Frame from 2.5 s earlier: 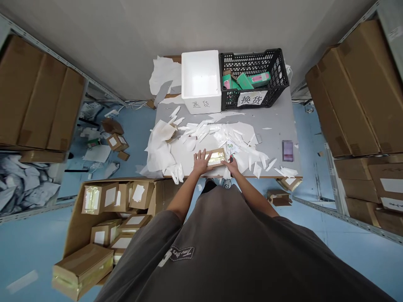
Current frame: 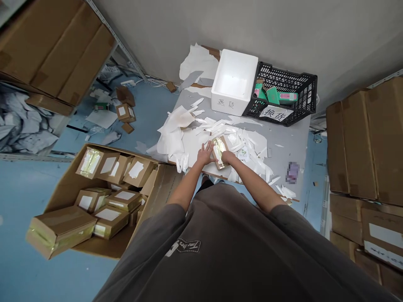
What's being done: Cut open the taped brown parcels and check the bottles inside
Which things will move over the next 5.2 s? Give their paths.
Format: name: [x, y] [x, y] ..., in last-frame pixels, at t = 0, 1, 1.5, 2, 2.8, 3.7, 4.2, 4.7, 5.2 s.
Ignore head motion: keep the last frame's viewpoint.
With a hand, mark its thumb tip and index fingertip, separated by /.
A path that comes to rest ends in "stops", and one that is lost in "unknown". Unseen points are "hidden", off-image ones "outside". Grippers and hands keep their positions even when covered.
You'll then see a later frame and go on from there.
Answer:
small taped brown parcel: [219, 152] [220, 150] [215, 158] [216, 159] [214, 158] [214, 159] [214, 158] [214, 157] [220, 153]
red and black utility knife: hidden [235, 153] [233, 166] [233, 169] [235, 169] [230, 166] [235, 165] [234, 160] [235, 152]
left hand: [219, 161]/[213, 144] [219, 166]/[226, 161] [220, 170]/[225, 157] [220, 171]/[225, 157] [220, 166]/[223, 151] [224, 165]/[223, 153] [223, 160]/[222, 151] [221, 158]/[219, 148] [214, 162]/[221, 158]

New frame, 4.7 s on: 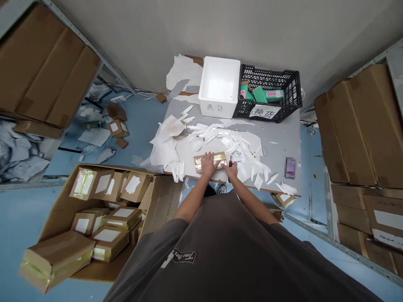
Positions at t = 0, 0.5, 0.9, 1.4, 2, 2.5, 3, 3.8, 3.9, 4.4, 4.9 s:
small taped brown parcel: [210, 162] [215, 157] [214, 154] [215, 159] [214, 159] stops
red and black utility knife: [230, 163] [230, 154] [231, 153] [232, 167] [230, 168] [235, 173] [236, 171] [234, 169] [230, 166] [257, 169] [245, 170]
left hand: [217, 162]/[213, 153] [211, 167]/[217, 162] [212, 164]/[217, 161] [216, 172]/[221, 159] [217, 173]/[220, 157] [222, 171]/[223, 158] [222, 164]/[222, 153] [223, 167]/[221, 156] [223, 167]/[221, 156] [223, 166]/[220, 156] [222, 162]/[220, 156]
right hand: [222, 163]/[229, 163] [221, 157]/[230, 155] [222, 157]/[231, 153] [228, 167]/[231, 171] [229, 170]/[232, 174] [233, 173]/[236, 178] [235, 171]/[234, 173] [232, 169]/[233, 167] [232, 169]/[233, 167] [252, 167]/[253, 167] [249, 166]/[248, 167]

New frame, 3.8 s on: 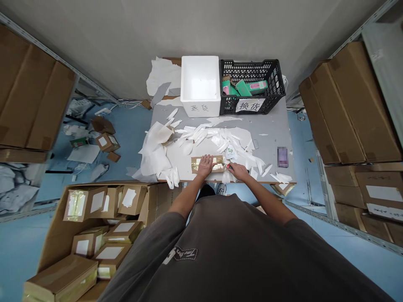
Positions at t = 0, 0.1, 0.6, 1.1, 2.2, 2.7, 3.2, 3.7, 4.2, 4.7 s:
small taped brown parcel: [208, 164] [206, 163] [207, 163] [206, 163] [188, 160] [191, 162] [193, 163] [193, 163] [192, 164] [189, 163]
red and black utility knife: [228, 167] [223, 164] [250, 164] [239, 167] stops
left hand: [217, 166]/[213, 156] [217, 167]/[213, 156] [217, 165]/[213, 156] [215, 162]/[212, 156] [177, 164]/[178, 157] [186, 174]/[185, 176] [191, 180]/[190, 172] [191, 180]/[189, 179] [191, 182]/[188, 179] [187, 178]/[185, 178]
right hand: [225, 167]/[226, 165] [225, 167]/[226, 165] [245, 162]/[247, 162] [243, 162]/[242, 162] [188, 163]/[197, 149] [200, 165]/[206, 161] [190, 166]/[187, 158] [189, 154]/[188, 144] [184, 162]/[194, 156] [182, 162]/[189, 152]

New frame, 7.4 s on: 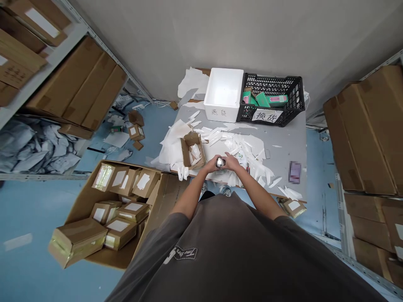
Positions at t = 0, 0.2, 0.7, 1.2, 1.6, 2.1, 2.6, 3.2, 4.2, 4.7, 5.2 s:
pale cream bottle: [220, 161] [219, 162] [224, 155] [221, 143] [218, 143] [218, 141] [220, 139] [223, 143] [232, 148] [225, 156] [223, 161]
left hand: [221, 170]/[221, 158] [220, 171]/[222, 157] [223, 169]/[222, 155] [221, 161]/[218, 142] [216, 161]/[213, 136] [217, 161]/[213, 136] [220, 161]/[212, 134] [222, 162]/[217, 138] [220, 158]/[219, 144] [223, 170]/[220, 157] [220, 169]/[223, 154]
right hand: [222, 168]/[220, 161] [221, 169]/[218, 160] [224, 155]/[228, 147] [218, 143]/[226, 131] [211, 150]/[227, 130] [209, 154]/[228, 131] [211, 151]/[230, 129] [214, 151]/[232, 131] [227, 152]/[242, 136] [220, 154]/[231, 149] [216, 164]/[224, 158]

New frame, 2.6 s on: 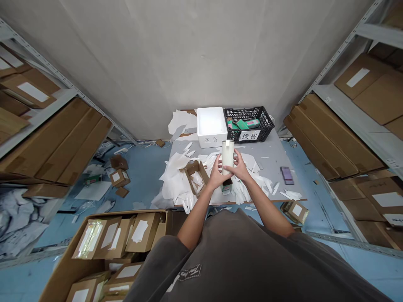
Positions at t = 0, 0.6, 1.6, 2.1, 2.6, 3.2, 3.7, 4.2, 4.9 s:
pale cream bottle: [228, 156] [231, 159] [238, 162] [232, 172] [230, 178] [228, 178] hidden hidden hidden
left hand: [233, 174]/[220, 154] [234, 175]/[224, 157] [230, 173]/[225, 162] [232, 187]/[225, 176] [229, 187]/[227, 172] [225, 184]/[229, 176] [224, 177]/[224, 172] [227, 180]/[226, 175] [228, 180]/[227, 176]
right hand: [224, 167]/[233, 148] [226, 167]/[234, 149] [236, 166]/[242, 152] [228, 171]/[234, 165] [224, 183]/[229, 176] [229, 185]/[228, 177] [233, 182]/[232, 176] [230, 181]/[232, 180] [228, 185]/[227, 176]

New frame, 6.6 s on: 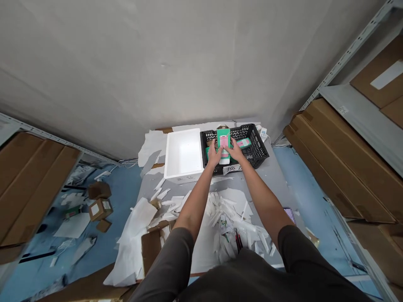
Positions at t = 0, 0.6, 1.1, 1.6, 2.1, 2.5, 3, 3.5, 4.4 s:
small taped brown parcel: [156, 246] [156, 246] [164, 250] [174, 245] [308, 272] outside outside hidden hidden
green and pink product box: [224, 141] [221, 153] stops
left hand: [222, 146]/[215, 138] [180, 198]/[176, 187] [172, 280]/[171, 266] [177, 277]/[179, 274] outside outside outside [260, 301]/[261, 281] outside
right hand: [222, 147]/[228, 136] [196, 195]/[197, 180] [179, 272]/[173, 257] [191, 268]/[189, 266] outside outside outside outside/[309, 285] outside

